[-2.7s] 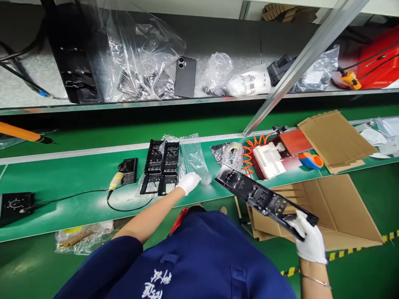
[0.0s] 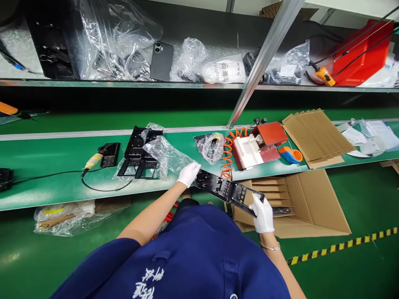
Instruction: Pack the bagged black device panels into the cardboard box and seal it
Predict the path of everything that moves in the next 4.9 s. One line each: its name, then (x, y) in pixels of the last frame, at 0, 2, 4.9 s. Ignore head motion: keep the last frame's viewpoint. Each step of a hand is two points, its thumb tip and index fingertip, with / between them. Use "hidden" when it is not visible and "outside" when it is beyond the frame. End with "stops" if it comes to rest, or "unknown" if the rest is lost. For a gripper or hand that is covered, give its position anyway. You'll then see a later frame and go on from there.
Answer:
long black device panel: (228, 192) (203, 165) hidden
clear plastic bag: (170, 157) (201, 161) hidden
left hand: (200, 168)/(199, 174) (222, 200)/(218, 198) unknown
right hand: (254, 194)/(254, 196) (210, 171)/(212, 166) unknown

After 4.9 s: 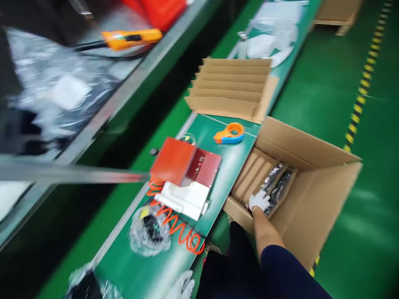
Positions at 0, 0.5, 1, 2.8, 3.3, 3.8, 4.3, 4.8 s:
clear plastic bag: outside outside outside (135, 283) outside hidden hidden hidden

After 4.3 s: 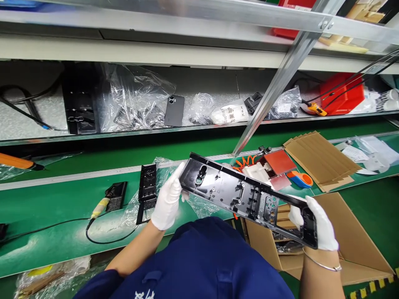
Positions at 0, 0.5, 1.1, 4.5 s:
long black device panel: (247, 200) (246, 204) (246, 206) (255, 217)
left hand: (177, 178)/(183, 164) (166, 176)/(177, 164) (158, 178)/(173, 165) (176, 170)/(184, 174)
right hand: (305, 195)/(297, 215) (320, 206)/(296, 207) (322, 207)/(300, 214) (353, 226)/(292, 216)

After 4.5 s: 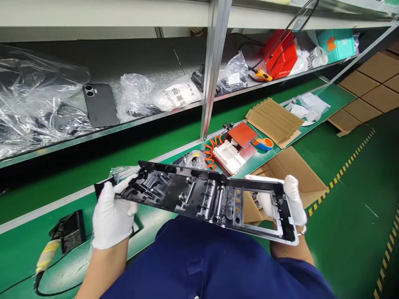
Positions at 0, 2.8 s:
long black device panel: (209, 200) (176, 213)
left hand: (109, 182)/(130, 180) (49, 160)/(87, 169)
right hand: (288, 175)/(247, 183) (251, 222)/(229, 210)

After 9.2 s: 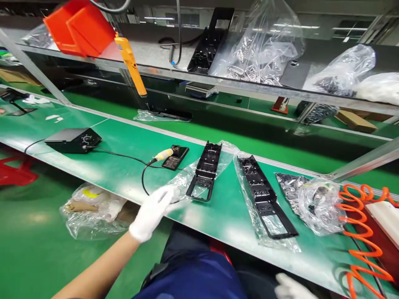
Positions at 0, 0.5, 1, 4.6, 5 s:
yellow corded electric tool: (163, 155) (156, 151) (169, 164) hidden (259, 182)
left hand: (171, 183)/(173, 178) (157, 143)/(160, 148) (190, 176)/(195, 163) (242, 178)/(243, 178) (240, 181)/(240, 179)

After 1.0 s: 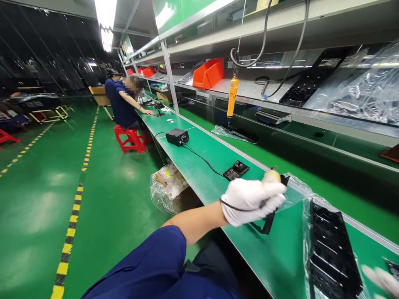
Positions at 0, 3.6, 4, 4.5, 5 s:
yellow corded electric tool: (269, 183) hidden (365, 258) (357, 252) (361, 257)
left hand: (280, 201)/(285, 191) (318, 234)/(319, 235) (313, 236)/(314, 234) (313, 237)/(310, 234) (311, 238)/(312, 234)

